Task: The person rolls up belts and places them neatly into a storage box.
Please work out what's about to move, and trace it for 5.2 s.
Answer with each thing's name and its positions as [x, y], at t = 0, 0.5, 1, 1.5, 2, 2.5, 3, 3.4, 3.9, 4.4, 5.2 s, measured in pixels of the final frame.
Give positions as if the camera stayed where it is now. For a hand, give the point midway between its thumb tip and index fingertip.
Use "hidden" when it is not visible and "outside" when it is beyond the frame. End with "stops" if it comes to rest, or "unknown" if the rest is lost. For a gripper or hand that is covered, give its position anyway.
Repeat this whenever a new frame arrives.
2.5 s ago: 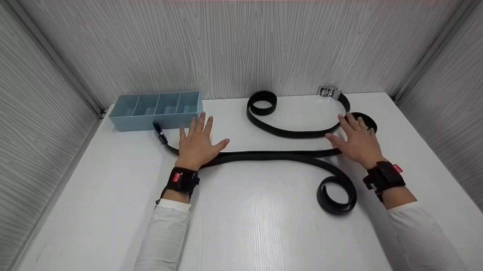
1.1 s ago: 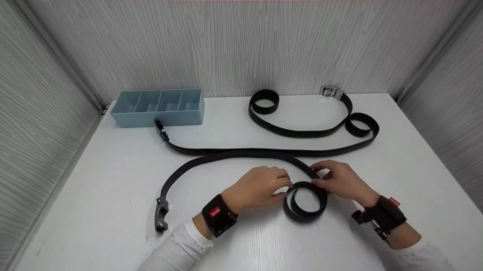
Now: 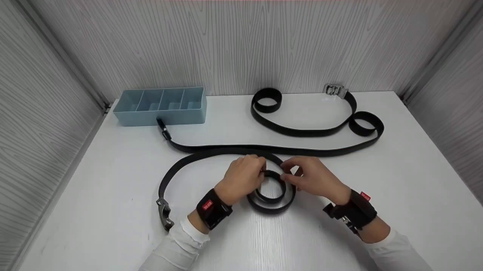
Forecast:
black belt with metal buckle: [249, 153] [267, 171] [275, 159] [273, 158] [274, 159] [271, 159] [271, 158] [270, 150] [269, 150] [269, 152] [274, 157]
left hand: [260, 169] [260, 153] [267, 159] [268, 158] [270, 159] [263, 159] [265, 157] [261, 148] [258, 152] [257, 155] [265, 158]
right hand: [278, 169] [279, 172] [280, 148] [274, 156] [274, 158] [273, 160] [271, 154] [272, 155] [283, 180] [287, 162] [279, 154]

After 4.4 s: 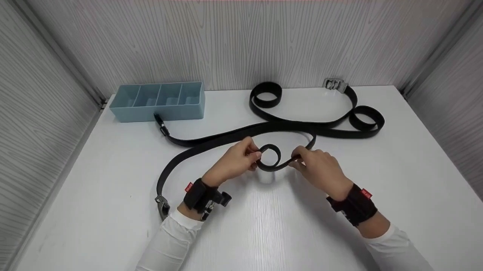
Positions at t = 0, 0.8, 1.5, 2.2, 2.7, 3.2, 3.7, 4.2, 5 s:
left hand: [257, 151] [265, 154] [269, 147] [269, 153] stops
right hand: [287, 158] [279, 150] [285, 147] [280, 153] [284, 144] [282, 145] [282, 144] [281, 146] [279, 148]

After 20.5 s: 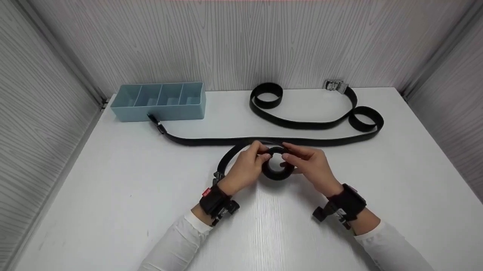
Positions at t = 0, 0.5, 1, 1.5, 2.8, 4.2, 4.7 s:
black belt with metal buckle: [276, 151] [277, 149] [277, 154] [278, 156] stops

